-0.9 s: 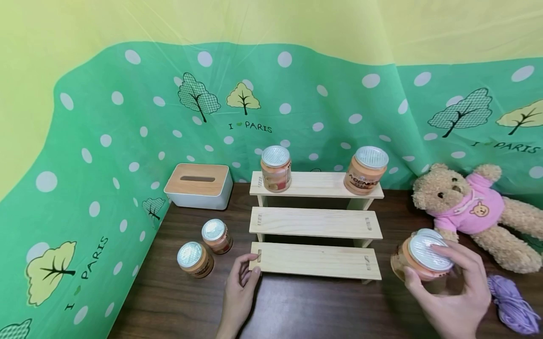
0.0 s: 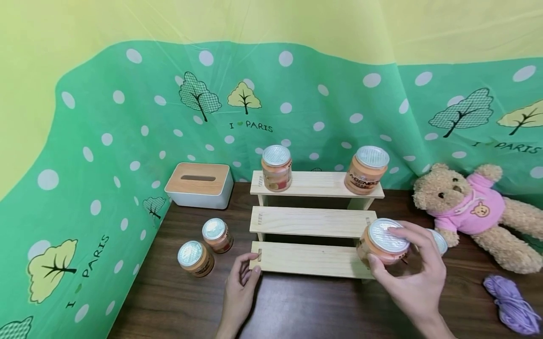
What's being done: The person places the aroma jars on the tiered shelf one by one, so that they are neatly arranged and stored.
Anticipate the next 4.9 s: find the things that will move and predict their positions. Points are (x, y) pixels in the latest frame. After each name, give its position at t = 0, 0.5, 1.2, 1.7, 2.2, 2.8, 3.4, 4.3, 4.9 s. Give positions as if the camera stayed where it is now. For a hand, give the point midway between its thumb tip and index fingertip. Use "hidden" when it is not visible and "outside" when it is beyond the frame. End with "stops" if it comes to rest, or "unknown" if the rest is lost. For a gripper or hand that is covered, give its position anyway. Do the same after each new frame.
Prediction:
orange aroma jar with silver lid: (383, 243) (360, 237) (329, 233) (304, 230) (292, 221) (282, 214) (276, 209) stops
right hand: (392, 243) (368, 240) (334, 234) (310, 230) (300, 217) (290, 214) (281, 210) (287, 210) (312, 216)

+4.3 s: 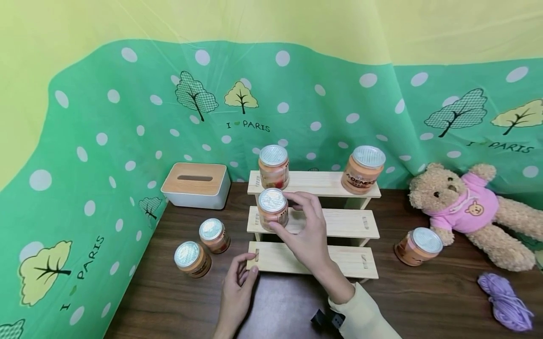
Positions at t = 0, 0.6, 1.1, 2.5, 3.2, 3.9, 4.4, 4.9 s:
right hand: (284, 210) (309, 215) (332, 229) (391, 246) (428, 241) (438, 240) (434, 243) (430, 246)

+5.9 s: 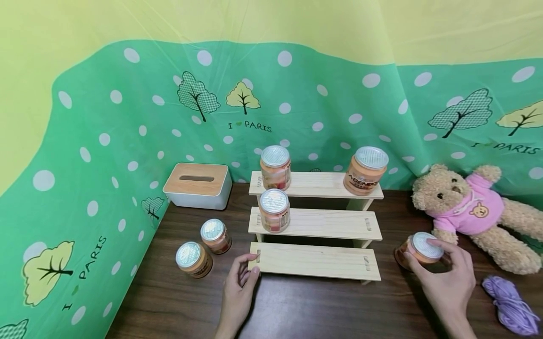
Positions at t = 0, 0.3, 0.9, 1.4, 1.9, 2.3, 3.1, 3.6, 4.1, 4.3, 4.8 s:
orange aroma jar with silver lid: (419, 251) (419, 251) (421, 247) (424, 241) (416, 230) (399, 224) (373, 218) (364, 215) stops
right hand: (432, 251) (432, 249) (435, 246) (437, 238) (430, 228) (415, 221) (386, 215) (377, 213) (376, 213) (378, 214) (388, 225)

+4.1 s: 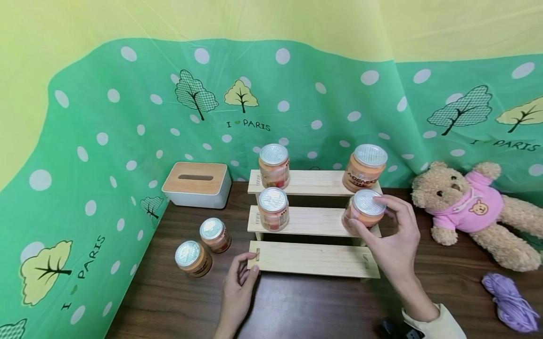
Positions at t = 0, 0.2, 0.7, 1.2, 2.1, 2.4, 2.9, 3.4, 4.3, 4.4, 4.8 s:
right hand: (375, 211) (377, 212) (387, 223) (395, 238) (389, 261) (383, 266) (379, 267) stops

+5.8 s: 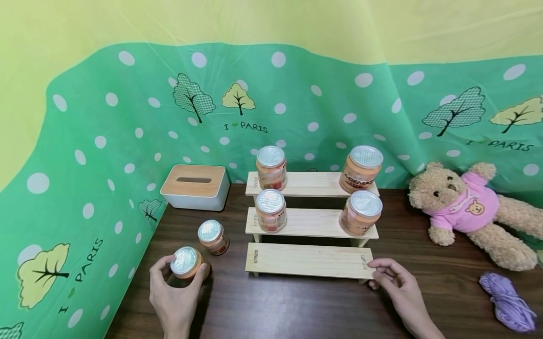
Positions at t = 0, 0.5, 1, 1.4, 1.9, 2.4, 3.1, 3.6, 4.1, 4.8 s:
orange aroma jar with silver lid: (187, 265) (198, 268) (233, 272) (263, 277) (294, 275) (318, 272) (336, 267) (341, 262) (350, 258) (356, 255)
left hand: (195, 264) (206, 266) (245, 274) (276, 279) (308, 278) (334, 275) (352, 270) (359, 265) (367, 263) (371, 260)

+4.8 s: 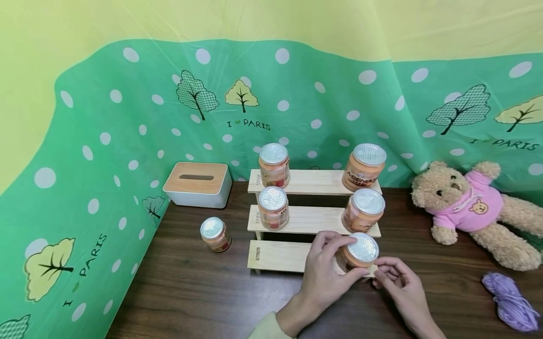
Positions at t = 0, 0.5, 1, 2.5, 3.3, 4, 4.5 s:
left hand: (373, 259) (361, 263) (329, 262) (230, 231) (224, 234) (223, 236) (227, 237)

